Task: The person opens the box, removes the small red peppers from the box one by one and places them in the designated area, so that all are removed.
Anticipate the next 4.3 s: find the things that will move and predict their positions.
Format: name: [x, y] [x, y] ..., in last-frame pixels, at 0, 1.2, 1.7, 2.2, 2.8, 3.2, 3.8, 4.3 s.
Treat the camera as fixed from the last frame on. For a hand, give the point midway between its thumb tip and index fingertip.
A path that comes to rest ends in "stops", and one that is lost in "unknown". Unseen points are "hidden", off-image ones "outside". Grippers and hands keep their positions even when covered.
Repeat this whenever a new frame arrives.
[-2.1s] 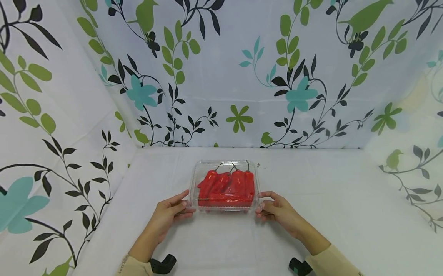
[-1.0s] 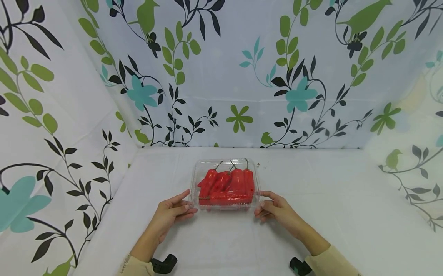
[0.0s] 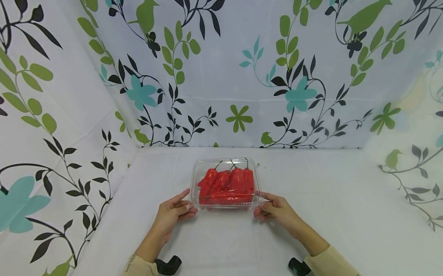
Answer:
right hand: [253, 198] [253, 199] [252, 199] [249, 185] [230, 179] [226, 178] [223, 186] [219, 195]

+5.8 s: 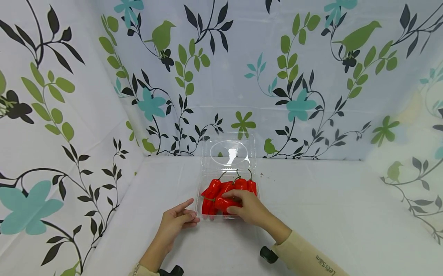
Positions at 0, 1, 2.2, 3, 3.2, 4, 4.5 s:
small red pepper: [231, 205] [240, 194] [280, 186] [300, 192] [303, 194] [311, 199] [313, 198]
right hand: [221, 202] [236, 184] [280, 173] [298, 180] [301, 182] [310, 188] [311, 188]

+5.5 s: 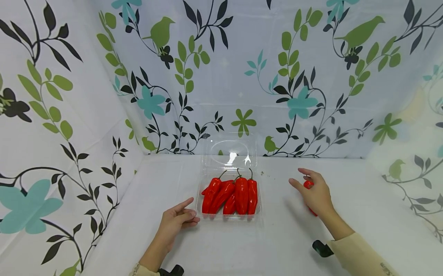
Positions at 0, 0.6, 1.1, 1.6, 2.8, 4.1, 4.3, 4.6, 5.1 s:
small red pepper: [242, 195] [242, 195] [242, 195] [242, 195] [238, 195] [231, 196] [231, 196] [231, 196] [233, 193]
right hand: [291, 173] [264, 180] [254, 180] [246, 182] [233, 186] [225, 189] [226, 188] [227, 187] [231, 182]

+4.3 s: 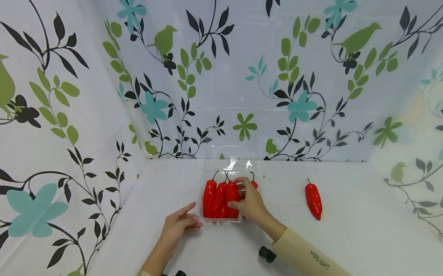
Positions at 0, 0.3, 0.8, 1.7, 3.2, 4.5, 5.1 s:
small red pepper: [233, 199] [233, 200] [235, 196] [261, 182] [321, 186] [327, 199] [327, 200]
right hand: [228, 192] [228, 191] [233, 186] [262, 171] [320, 171] [325, 188] [324, 190]

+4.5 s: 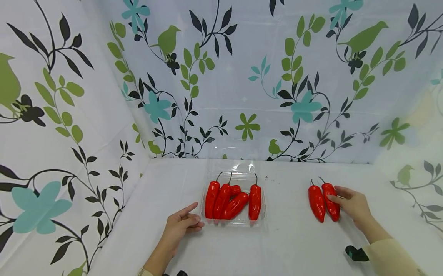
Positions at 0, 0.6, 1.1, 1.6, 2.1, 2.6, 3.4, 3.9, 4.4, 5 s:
right hand: [329, 190] [328, 192] [331, 189] [317, 175] [286, 174] [263, 175] [246, 175] [233, 182] [228, 188] [225, 188]

